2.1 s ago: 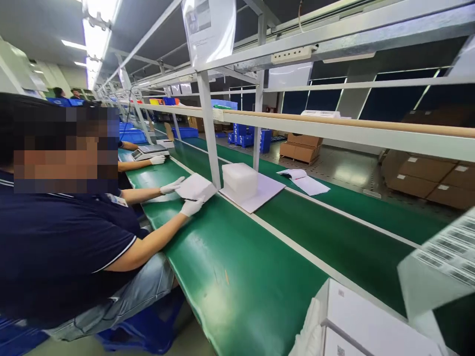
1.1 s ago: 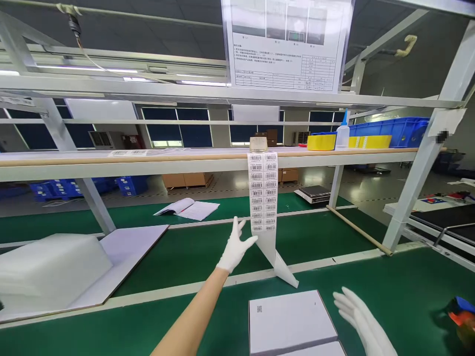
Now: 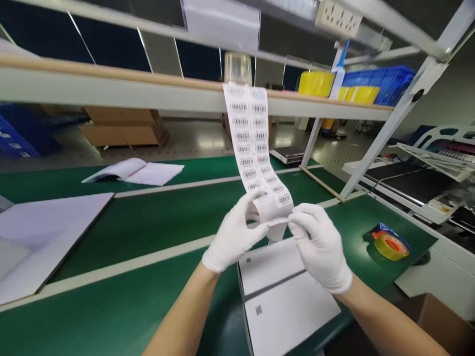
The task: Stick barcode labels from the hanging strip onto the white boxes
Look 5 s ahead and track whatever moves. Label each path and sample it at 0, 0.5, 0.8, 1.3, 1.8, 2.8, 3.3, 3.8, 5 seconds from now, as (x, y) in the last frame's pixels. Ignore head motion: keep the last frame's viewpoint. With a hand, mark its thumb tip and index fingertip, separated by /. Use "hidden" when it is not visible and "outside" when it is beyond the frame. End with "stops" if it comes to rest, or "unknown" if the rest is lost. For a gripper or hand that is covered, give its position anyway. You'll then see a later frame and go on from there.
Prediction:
strip of barcode labels: (255, 158) (257, 161) (257, 164) (259, 167) (259, 167) (255, 159) (252, 156) (246, 147) (246, 147)
barcode label: (278, 222) (272, 322) stops
barcode label: (284, 200) (284, 200) (284, 200) (284, 200) (284, 200) (284, 200) (271, 204) (262, 271) (260, 280)
left hand: (271, 225)/(263, 189) (269, 222)/(256, 189) (266, 221)/(253, 189) (265, 219)/(255, 190) (265, 219)/(255, 190) (262, 213)/(253, 191) (262, 210)/(256, 189) (255, 298)/(248, 258) (254, 301)/(248, 261)
right hand: (295, 225)/(287, 227) (286, 307)/(289, 320) (284, 307)/(290, 320) (284, 310)/(289, 323) (286, 309)/(290, 322) (289, 214)/(285, 195) (289, 207)/(278, 206) (271, 259)/(272, 268) (273, 269)/(274, 274)

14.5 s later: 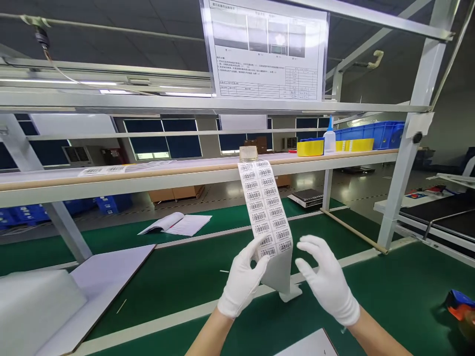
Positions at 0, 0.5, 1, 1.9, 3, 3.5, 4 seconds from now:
strip of barcode labels: (267, 218) (265, 215) (259, 215) (259, 215) (259, 215) (259, 215) (258, 208)
white box: (310, 347) (310, 347) outside outside outside outside outside
barcode label: (268, 252) (265, 254) outside outside outside outside hidden
left hand: (267, 256)/(263, 233) (269, 258)/(270, 242) outside outside outside outside (234, 313)/(239, 300)
right hand: (300, 257)/(297, 247) (272, 252)/(267, 245) (305, 348)/outside outside outside outside/(315, 306) (274, 232)/(276, 228)

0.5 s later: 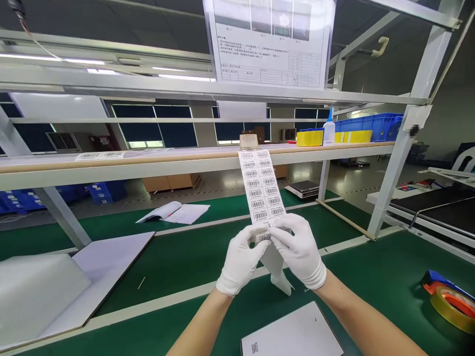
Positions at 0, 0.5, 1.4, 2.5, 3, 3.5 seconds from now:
white box: (291, 336) outside outside outside outside (338, 349)
barcode label: (264, 237) (298, 334) outside outside outside hidden
left hand: (268, 240)/(269, 226) outside/(248, 327) outside/(254, 349) outside/(255, 352) outside (235, 289)/(239, 279)
right hand: (271, 234)/(266, 228) (298, 315)/(304, 335) outside outside/(277, 342) (311, 325)/(308, 282) (272, 219)/(274, 215)

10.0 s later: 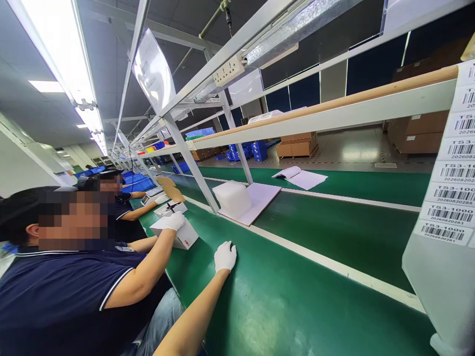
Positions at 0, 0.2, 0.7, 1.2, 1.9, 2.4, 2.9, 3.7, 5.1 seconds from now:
white box: (177, 231) (177, 231) (177, 231) (259, 262) outside outside outside outside outside

